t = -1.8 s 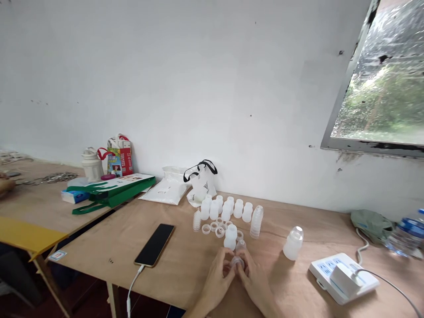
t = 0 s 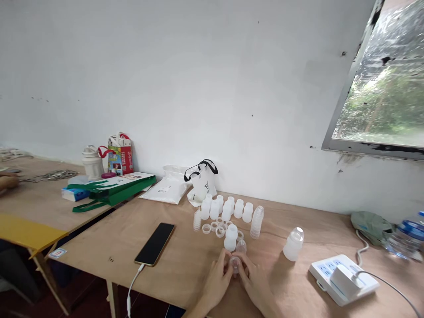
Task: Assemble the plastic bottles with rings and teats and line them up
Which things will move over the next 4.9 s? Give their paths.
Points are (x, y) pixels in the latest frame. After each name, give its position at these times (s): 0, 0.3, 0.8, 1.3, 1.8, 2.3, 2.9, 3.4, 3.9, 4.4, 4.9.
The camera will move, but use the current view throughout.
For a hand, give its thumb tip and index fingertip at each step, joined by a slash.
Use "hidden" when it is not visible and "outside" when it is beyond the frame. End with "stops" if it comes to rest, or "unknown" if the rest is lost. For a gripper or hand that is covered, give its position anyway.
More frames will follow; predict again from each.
screw ring with teat: (235, 264) (236, 267) (239, 259) (239, 264) (238, 266) (237, 267) (236, 266) (237, 262) (243, 258) (237, 265) (235, 266)
left hand: (234, 261)/(235, 262) (236, 262)/(235, 268) (241, 265)/(238, 275) (245, 272)/(237, 281) (237, 264)/(234, 279) (236, 269)/(233, 282) (233, 267)/(232, 279) (235, 267)/(233, 278) (225, 253)/(222, 249) (225, 256)/(215, 232) (228, 261)/(223, 239)
right hand: (236, 259)/(230, 260) (236, 260)/(231, 264) (241, 256)/(235, 254) (238, 259)/(235, 267) (237, 260)/(233, 265) (239, 260)/(234, 267) (236, 263)/(231, 268) (236, 262)/(233, 262) (246, 255)/(241, 252) (240, 259)/(234, 261) (238, 261)/(232, 259)

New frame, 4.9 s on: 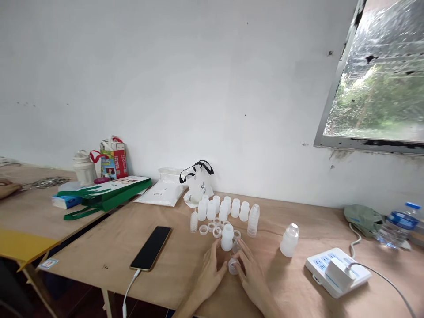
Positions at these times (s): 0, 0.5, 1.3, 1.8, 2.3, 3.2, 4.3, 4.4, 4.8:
frosted plastic bottle: (227, 238) (227, 238) (220, 251) (222, 250) (231, 263) (232, 265) (223, 256) (223, 256) (218, 257)
screw ring with teat: (233, 266) (232, 269) (230, 274) (245, 252) (244, 255) (246, 259) (238, 253) (238, 253) (237, 258)
left hand: (226, 262)/(221, 239) (225, 263)/(221, 238) (225, 259)/(224, 248) (228, 257)/(224, 246) (238, 272)/(235, 259) (240, 278)/(238, 264) (228, 256)/(223, 251) (228, 257)/(223, 251) (223, 255)/(215, 249)
right hand: (236, 261)/(230, 259) (235, 264)/(230, 264) (234, 270)/(227, 269) (248, 250)/(244, 247) (248, 257)/(239, 248) (243, 254)/(238, 249) (238, 258)/(236, 245) (238, 258)/(236, 246) (238, 267)/(234, 251)

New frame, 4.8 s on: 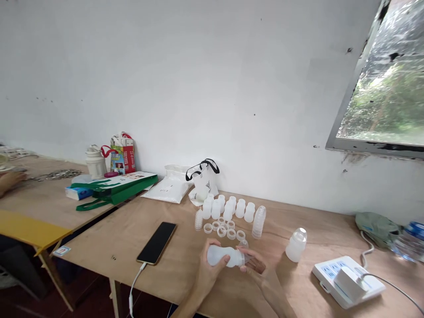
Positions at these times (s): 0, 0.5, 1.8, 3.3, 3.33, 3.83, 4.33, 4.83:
frosted plastic bottle: (223, 256) (226, 260) (223, 258) (219, 249) (219, 249) (226, 258) (227, 259) (238, 261)
screw ring with teat: (242, 258) hidden (240, 260) (236, 247) (236, 247) (242, 259) (243, 261) (253, 259)
clear dome cap: (242, 247) (242, 247) (242, 247) (253, 251) (256, 250) (250, 260) (251, 262) (261, 258)
left hand: (227, 254)/(219, 248) (229, 255)/(221, 254) (224, 253)/(217, 251) (216, 242)/(214, 244) (216, 242)/(214, 245) (228, 255)/(221, 251) (230, 259)/(223, 254) (241, 274)/(233, 259)

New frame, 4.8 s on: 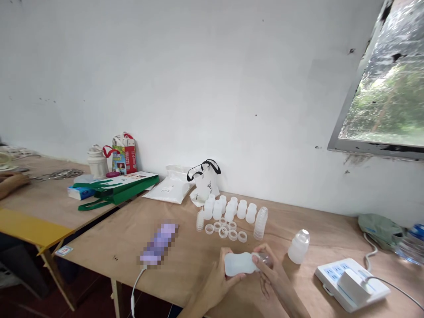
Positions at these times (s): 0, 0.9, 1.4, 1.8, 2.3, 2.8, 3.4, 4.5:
frosted plastic bottle: (240, 263) (314, 269) (311, 265) (311, 262) stops
screw ring with teat: (256, 261) (323, 263) (316, 256) (315, 254) stops
clear dome cap: (264, 261) (329, 259) (318, 251) (317, 248) stops
left hand: (244, 276)/(235, 261) (243, 286)/(242, 286) (243, 286)/(243, 287) (242, 286)/(243, 287) (242, 284)/(242, 286) (212, 246)/(212, 253) (208, 248)/(210, 248) (208, 225)/(210, 213)
right hand: (253, 255)/(255, 258) (314, 253)/(325, 252) (306, 254)/(317, 254) (303, 258)/(311, 259) (314, 247)/(336, 243) (260, 259)/(258, 262) (242, 269)/(237, 262) (241, 269)/(240, 250)

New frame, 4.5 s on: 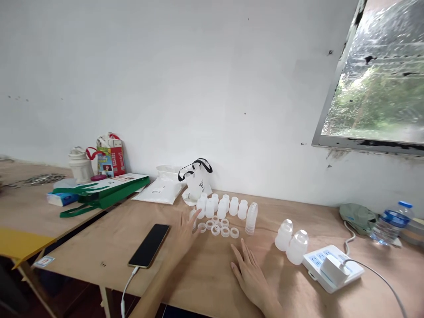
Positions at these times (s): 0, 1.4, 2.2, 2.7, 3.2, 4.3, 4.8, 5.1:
clear dome cap: hidden (252, 211) (246, 243) (254, 247) stops
clear dome cap: hidden (253, 209) (248, 239) (255, 244) (260, 241) (254, 260) (257, 264) (259, 267)
clear silicone teat: hidden (193, 214) (192, 213) (192, 212) (186, 214) (198, 246) stops
left hand: (200, 224)/(202, 212) (196, 215)/(195, 209) (195, 213)/(195, 208) (195, 213)/(196, 208) (190, 214)/(188, 208) (202, 251)/(204, 243) stops
right hand: (233, 264)/(232, 246) (248, 213)/(256, 202) (247, 249)/(245, 234) (255, 253)/(257, 238) (258, 243)/(264, 234) (251, 253)/(256, 258) unknown

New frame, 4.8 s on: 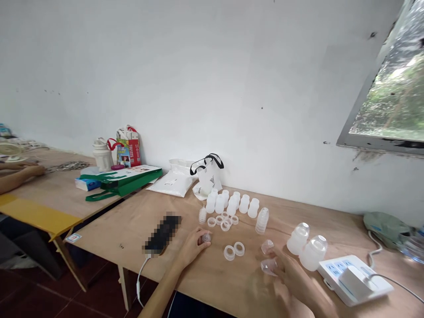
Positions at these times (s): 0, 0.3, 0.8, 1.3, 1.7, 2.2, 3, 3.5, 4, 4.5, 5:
white plastic screw ring: (238, 249) (238, 249) (238, 249) (238, 249) (239, 249) (233, 272) (226, 261) (221, 263) (223, 259) stops
white plastic screw ring: (229, 253) (229, 253) (229, 253) (229, 253) (229, 253) (229, 253) (226, 246) (222, 247) stops
clear silicone teat: (206, 237) (206, 238) (207, 240) (207, 240) (208, 241) (208, 239) (210, 246) (210, 245) (214, 255) stops
left hand: (209, 244)/(212, 236) (210, 243)/(213, 236) (211, 237)/(215, 237) (211, 237)/(215, 236) (211, 237)/(215, 237) (212, 236)/(216, 236) (216, 244)/(218, 244) (219, 254)/(219, 236) (227, 270)/(228, 246) stops

